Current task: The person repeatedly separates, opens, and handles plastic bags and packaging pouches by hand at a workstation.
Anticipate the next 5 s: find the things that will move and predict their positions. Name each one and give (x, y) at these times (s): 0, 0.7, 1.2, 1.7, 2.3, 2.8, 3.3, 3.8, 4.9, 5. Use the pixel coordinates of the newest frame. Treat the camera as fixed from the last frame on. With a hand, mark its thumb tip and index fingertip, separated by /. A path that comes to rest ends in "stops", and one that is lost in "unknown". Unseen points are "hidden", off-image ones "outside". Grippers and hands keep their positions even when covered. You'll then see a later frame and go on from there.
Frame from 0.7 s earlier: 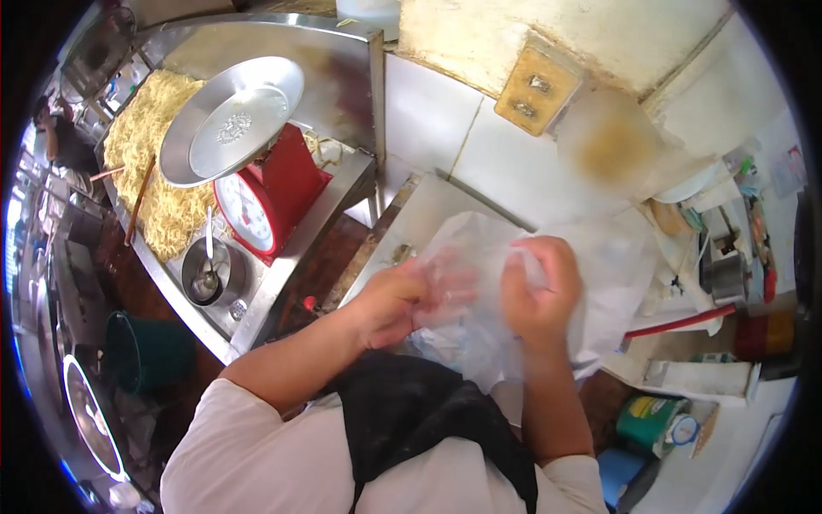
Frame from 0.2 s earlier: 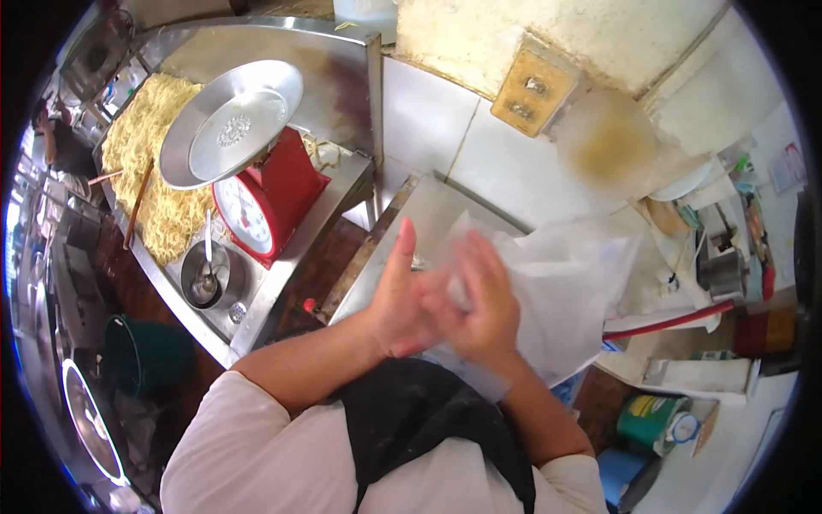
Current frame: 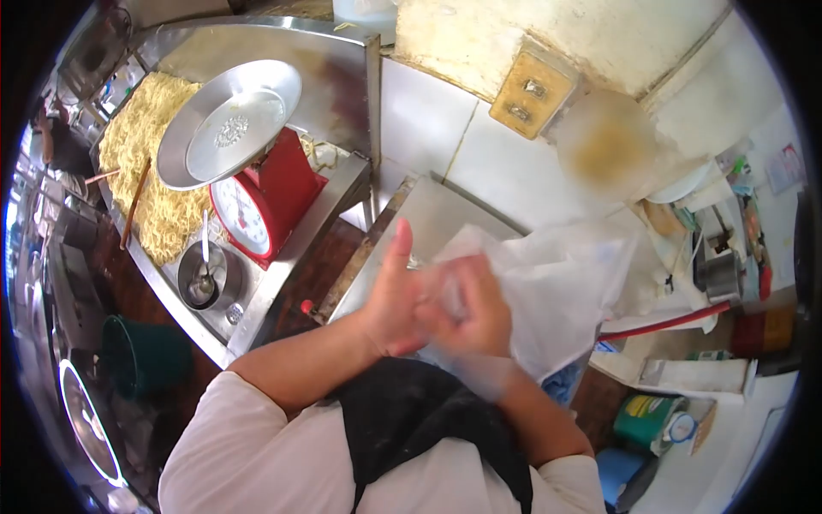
translucent white plastic bag: (514, 308) (480, 331) (501, 373) (629, 296) (573, 334) (597, 359) (564, 392) (548, 395) (500, 405) (502, 403)
light blue label backing strip: hidden hidden hidden hidden hidden hidden (462, 364) (452, 373) (433, 347) (434, 347)
left hand: (392, 222)/(485, 254) (427, 240)/(446, 251) (544, 291)/(574, 258) (565, 204)/(567, 215) (496, 239)/(495, 231) (556, 301)/(551, 223) (429, 326)/(428, 310) (431, 371)/(431, 360) (426, 334)/(432, 333) (423, 337)/(432, 334)
right hand: (440, 287)/(460, 249) (535, 303)/(538, 295) (471, 417)/(472, 406) (596, 265)/(596, 263) (546, 307)/(550, 302) (561, 292)/(573, 269) (611, 341)/(621, 325) (469, 387)/(473, 378) (440, 370)/(448, 338) (438, 365)/(450, 332)

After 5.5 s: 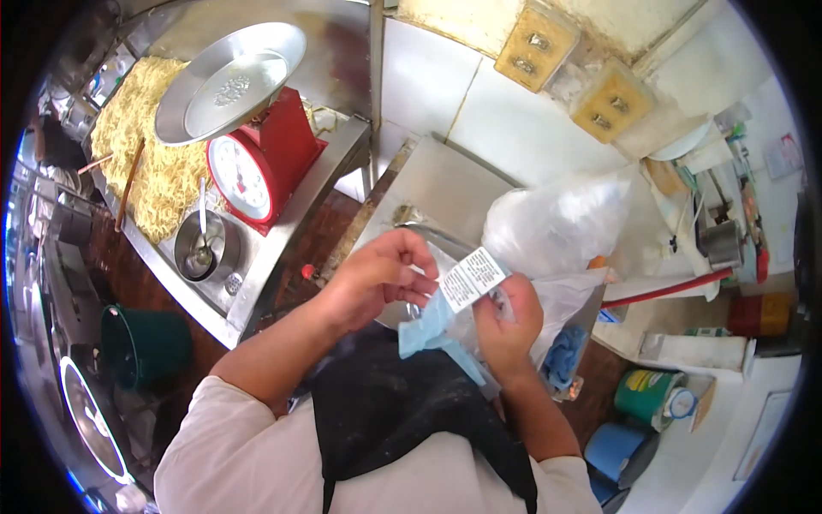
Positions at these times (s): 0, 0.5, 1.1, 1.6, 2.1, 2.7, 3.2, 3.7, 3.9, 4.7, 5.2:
translucent white plastic bag: (546, 315) (555, 342) (558, 341) (568, 342) (564, 381) (639, 320) (628, 314) (609, 297) (608, 302) (583, 352) (528, 378)
light blue label backing strip: (434, 332) (467, 264) (502, 280) (499, 286) (456, 309) (541, 271) (550, 255) (532, 256) (540, 265) (473, 330) (452, 340)
small white printed label: (471, 279) (476, 265) (481, 289) (485, 285) (593, 291) (578, 243) hidden hidden hidden hidden hidden
left hand: (418, 282)/(434, 270) (468, 291)/(455, 290) (476, 310)/(480, 303) (470, 318)/(473, 311) (428, 296)/(438, 296) (559, 239)/(561, 157) (577, 246)/(583, 172) (562, 243)/(571, 178) (557, 244)/(569, 183) (460, 293)/(459, 291) (429, 333)/(434, 326)
right hand: (479, 294)/(488, 277) (498, 310)/(514, 290) (487, 321)/(495, 293) (494, 318)/(494, 302) (591, 308)/(593, 310) (576, 251)/(586, 241) (599, 238)/(619, 223) (569, 247)/(597, 224) (571, 248)/(600, 227) (555, 315)/(554, 293) (475, 348)/(477, 342)

